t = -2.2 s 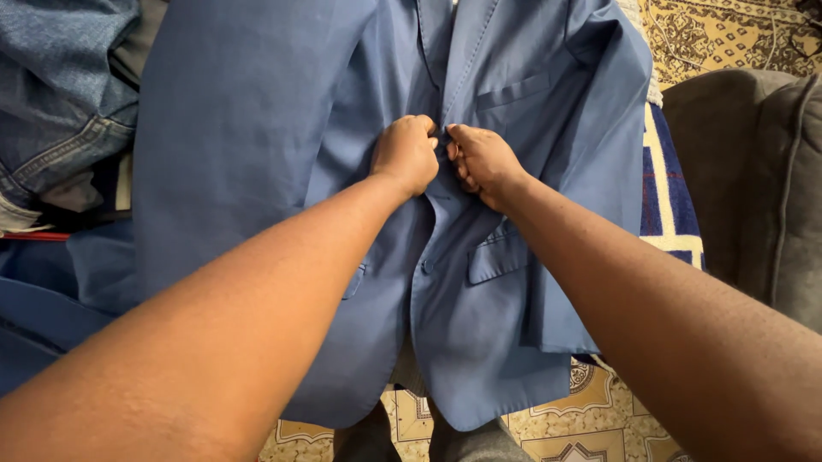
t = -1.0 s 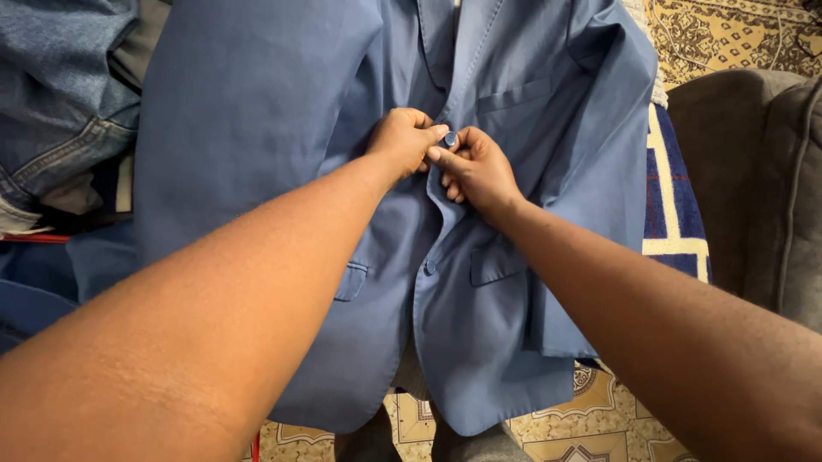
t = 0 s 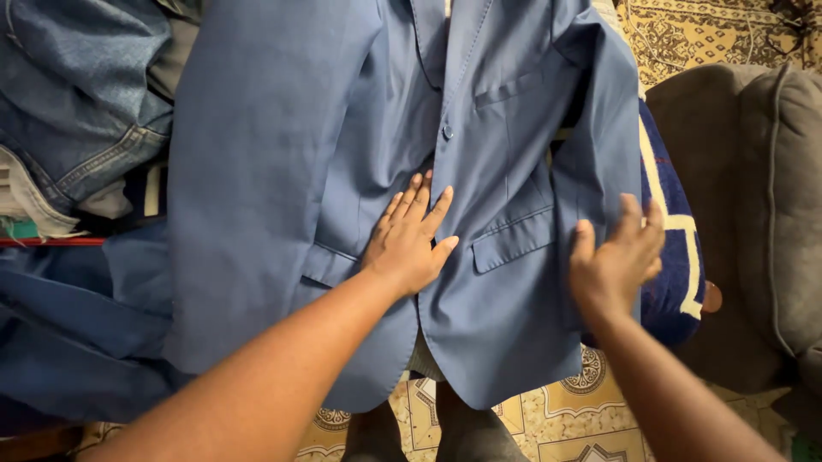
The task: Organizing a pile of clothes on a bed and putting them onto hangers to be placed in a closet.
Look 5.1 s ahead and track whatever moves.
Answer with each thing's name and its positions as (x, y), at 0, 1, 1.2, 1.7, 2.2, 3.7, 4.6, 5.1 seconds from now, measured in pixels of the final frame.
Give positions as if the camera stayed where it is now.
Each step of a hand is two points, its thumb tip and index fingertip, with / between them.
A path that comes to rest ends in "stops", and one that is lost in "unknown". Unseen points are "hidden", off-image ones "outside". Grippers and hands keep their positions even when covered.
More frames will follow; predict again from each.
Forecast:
blue suit jacket on a blue hanger: (411, 173) (413, 178) (401, 176) (389, 182) (392, 168) (705, 198) hidden hidden
left hand: (453, 240)/(448, 185) (461, 212)/(440, 181) (452, 155)/(413, 127) (420, 153)/(402, 146) (417, 143)/(400, 136) unknown
right hand: (573, 223)/(618, 198) (583, 225)/(609, 190) (502, 212)/(545, 221) (478, 199)/(512, 205) unknown

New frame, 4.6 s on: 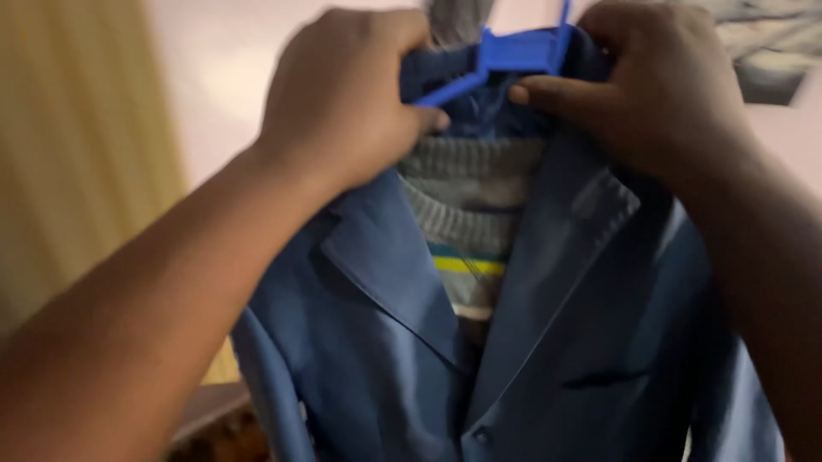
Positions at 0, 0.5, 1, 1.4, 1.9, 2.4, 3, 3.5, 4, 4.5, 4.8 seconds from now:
blue suit jacket on a blue hanger: (488, 308) (230, 282) (187, 304) (322, 247) (275, 239) (81, 296) outside outside outside outside outside
right hand: (532, 105)/(579, 67) (368, 89)/(380, 89) (276, 9)/(313, 44) outside outside outside outside outside outside outside outside

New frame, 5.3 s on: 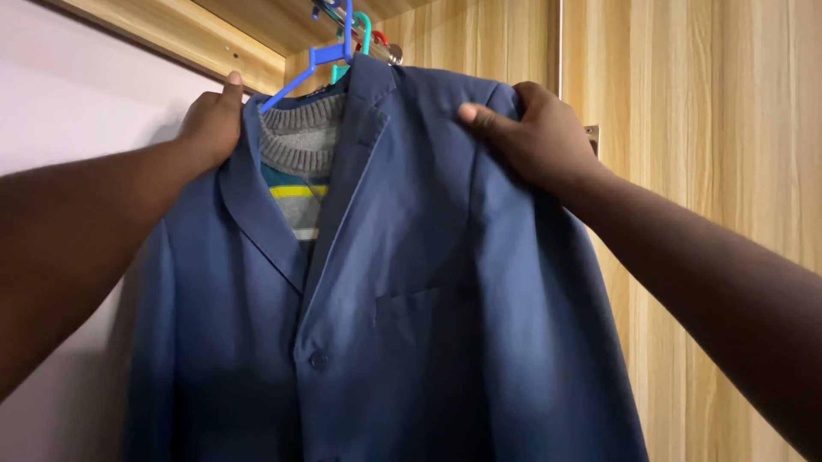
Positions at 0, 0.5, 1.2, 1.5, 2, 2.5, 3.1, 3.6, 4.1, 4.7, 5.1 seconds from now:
blue suit jacket on a blue hanger: (372, 289) (362, 280) (349, 266) (365, 273) (346, 289) (347, 295) (318, 294) (304, 298) (261, 317) (285, 308) (281, 317)
left hand: (233, 78)/(236, 122) (218, 127)/(211, 147) (189, 203)/(189, 231) (252, 203)/(217, 172) (321, 101)/(255, 93) (405, 155)/(388, 172) (441, 268)/(405, 200) (364, 357)/(335, 300) (279, 407)/(248, 418) (261, 438)/(259, 457) outside
right hand: (460, 114)/(508, 126) (511, 128)/(501, 153) (515, 180)/(533, 180) (441, 204)/(503, 133) (444, 125)/(442, 123) (448, 81)/(437, 87) (423, 140)/(437, 179) (396, 240)/(437, 189) (358, 276)/(370, 276) (409, 253)/(425, 244) (408, 268)/(431, 223)

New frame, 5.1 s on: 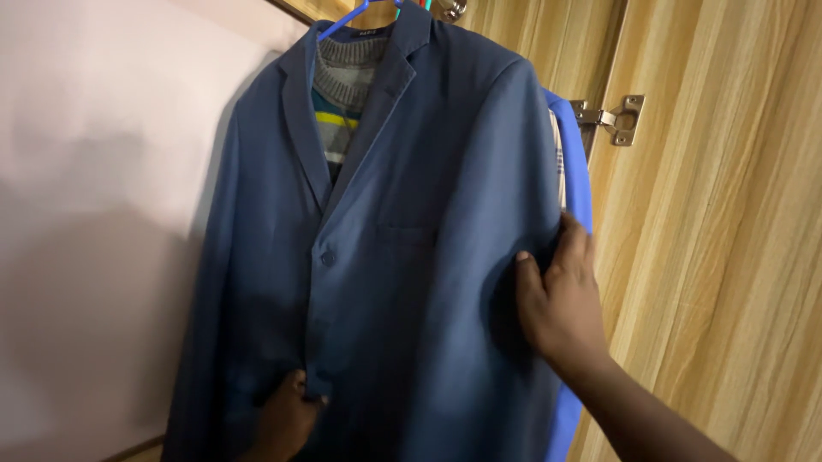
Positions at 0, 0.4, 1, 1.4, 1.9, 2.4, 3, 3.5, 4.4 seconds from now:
blue suit jacket on a blue hanger: (366, 257) (377, 260) (378, 260) (371, 270) (371, 271) (392, 271) (392, 259) (378, 259) (375, 215)
left hand: (319, 394)/(308, 395) (303, 440)/(289, 427) (425, 316)/(378, 272) (494, 354)/(462, 283) (419, 294)/(412, 274) (338, 255)/(324, 253) (330, 258)/(326, 282) (330, 263)/(301, 240) (452, 115)/(420, 65)
right hand: (526, 252)/(567, 210) (490, 283)/(560, 201) (492, 340)/(522, 268) (497, 357)/(517, 287) (502, 361)/(519, 296) (399, 319)/(381, 297) (374, 340)/(386, 337) (406, 260)/(412, 231) (524, 149)/(529, 165)

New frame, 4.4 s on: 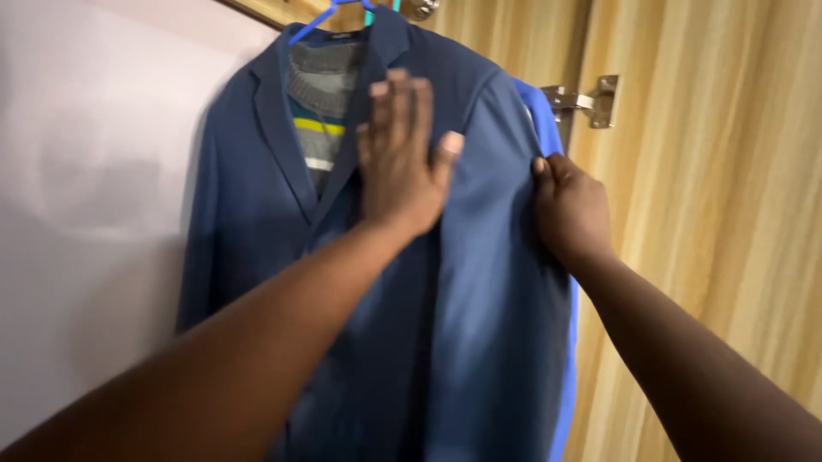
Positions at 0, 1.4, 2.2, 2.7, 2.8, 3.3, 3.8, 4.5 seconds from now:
blue suit jacket on a blue hanger: (372, 257) (371, 268) (358, 257) (300, 318) (275, 341) (272, 335) (385, 302) hidden
left hand: (449, 130)/(405, 77) outside (421, 34)/(360, 3) (475, 194)/(424, 118) (489, 256)/(428, 162) (494, 355)/(467, 266) outside/(588, 378) unknown
right hand: (537, 160)/(543, 177) (512, 188)/(531, 159) (468, 230)/(527, 152) (423, 366)/(484, 264) (432, 388)/(474, 289) (474, 444)/(491, 357) outside unknown

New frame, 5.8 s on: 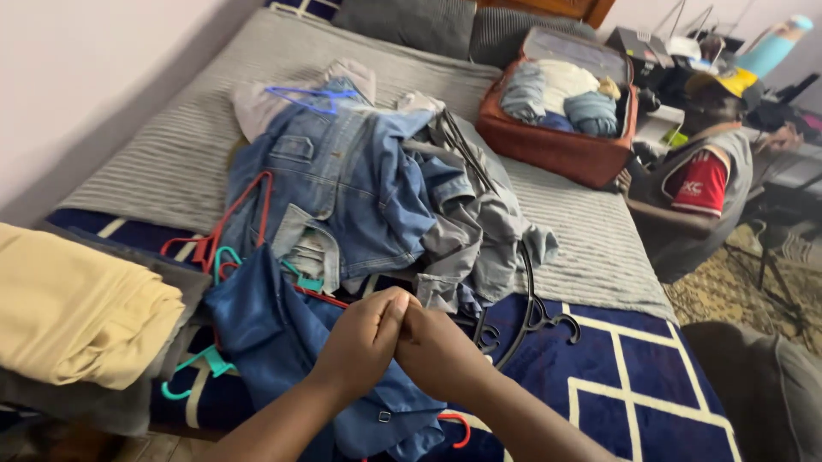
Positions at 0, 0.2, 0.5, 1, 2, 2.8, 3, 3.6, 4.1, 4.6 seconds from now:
blue denim jacket: (340, 186) (340, 186) (340, 186) (340, 186) (340, 186) (406, 127) (390, 143) (377, 162) (379, 162) (381, 150)
left hand: (402, 295)/(411, 314) (406, 290)/(413, 299) (423, 286)/(416, 265) (423, 323)/(403, 292) (415, 345)/(402, 303) (386, 268)/(342, 220) (397, 244)/(364, 202) (372, 260)/(368, 260) (377, 267)/(363, 258) (396, 287)/(371, 250)
right hand: (392, 339)/(393, 324) (392, 328)/(389, 313) (421, 280)/(423, 248) (457, 260)/(449, 224) (433, 252)/(443, 236) (455, 188)/(465, 195) (435, 206)/(448, 208) (441, 250)/(427, 265) (432, 210)/(413, 227) (373, 174)/(366, 152)

